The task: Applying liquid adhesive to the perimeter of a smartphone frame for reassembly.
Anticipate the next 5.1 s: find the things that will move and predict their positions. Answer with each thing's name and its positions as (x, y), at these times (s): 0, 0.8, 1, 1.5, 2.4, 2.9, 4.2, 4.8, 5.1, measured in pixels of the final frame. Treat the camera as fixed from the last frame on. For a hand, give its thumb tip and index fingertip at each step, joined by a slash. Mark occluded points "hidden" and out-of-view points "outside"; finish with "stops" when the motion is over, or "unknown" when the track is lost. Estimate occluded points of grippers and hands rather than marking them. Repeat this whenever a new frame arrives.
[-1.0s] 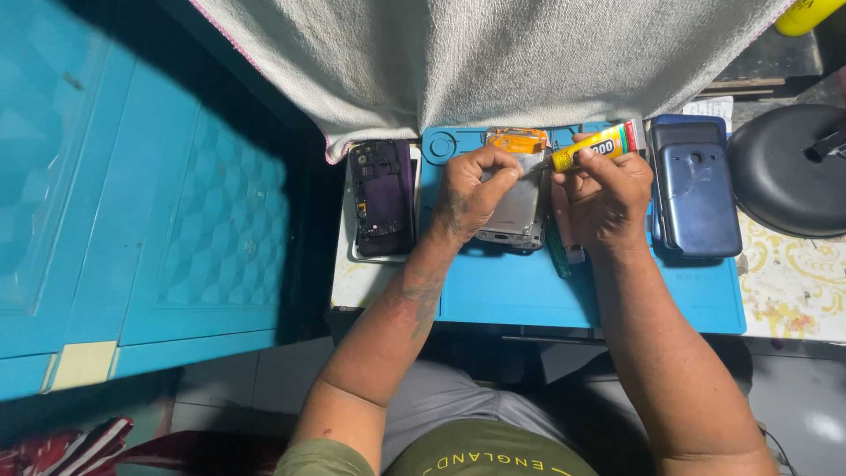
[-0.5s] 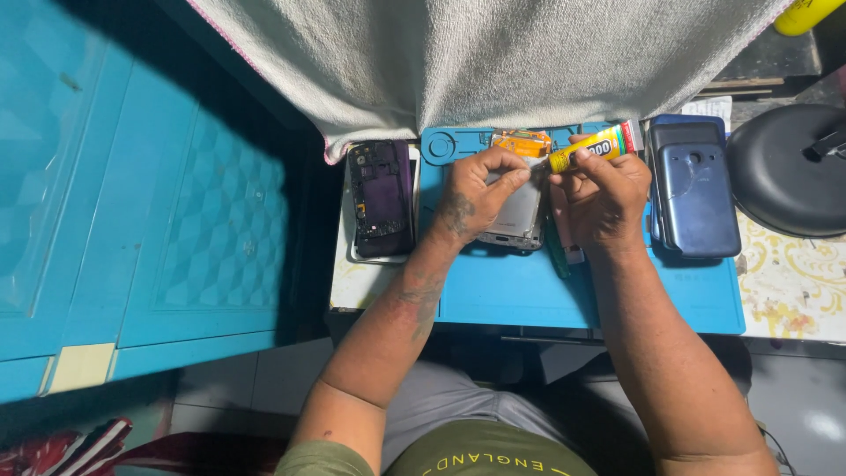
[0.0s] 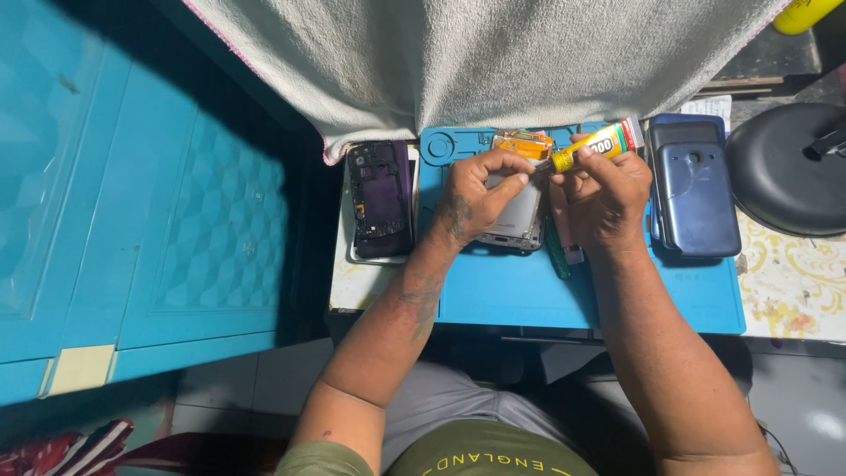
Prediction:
silver phone screen panel with orange flex cable: (516, 188) (507, 179) (499, 171) (485, 165) (496, 172) stops
left hand: (525, 173)/(532, 169) (505, 181)/(482, 103) (503, 169)/(479, 121) (474, 142)/(480, 115) (485, 144)/(514, 137) (495, 156)/(508, 138) stops
right hand: (579, 152)/(570, 145) (592, 146)/(585, 137) (594, 147)/(585, 138) (594, 149)/(586, 137) (581, 154)/(578, 140) (588, 152)/(589, 141) (582, 154)/(584, 141) stops

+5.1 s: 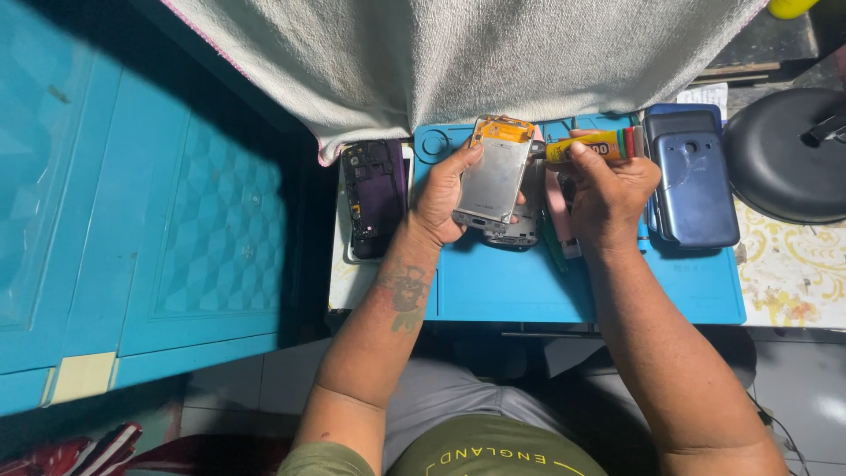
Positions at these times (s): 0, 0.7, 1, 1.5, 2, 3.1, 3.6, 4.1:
yellow adhesive tube: (592, 147) (586, 153) (583, 155) (585, 160) (585, 160) (574, 160) (544, 189) (649, 136)
silver phone screen panel with orange flex cable: (493, 172) (492, 173) (492, 173) (495, 174) (497, 178) (491, 174) (483, 169) (476, 161)
left hand: (487, 146)/(499, 128) (482, 143)/(499, 131) (482, 144)/(499, 134) (485, 142)/(505, 142) (489, 141)/(512, 155) (481, 138)/(507, 149) (476, 125)/(503, 128) (453, 120)/(497, 131)
right hand: (575, 146)/(575, 137) (569, 149)/(572, 140) (564, 149)/(570, 141) (569, 145)/(575, 140) (567, 146)/(573, 142) (545, 153)/(552, 145) (521, 173)/(522, 170) (620, 133)/(625, 119)

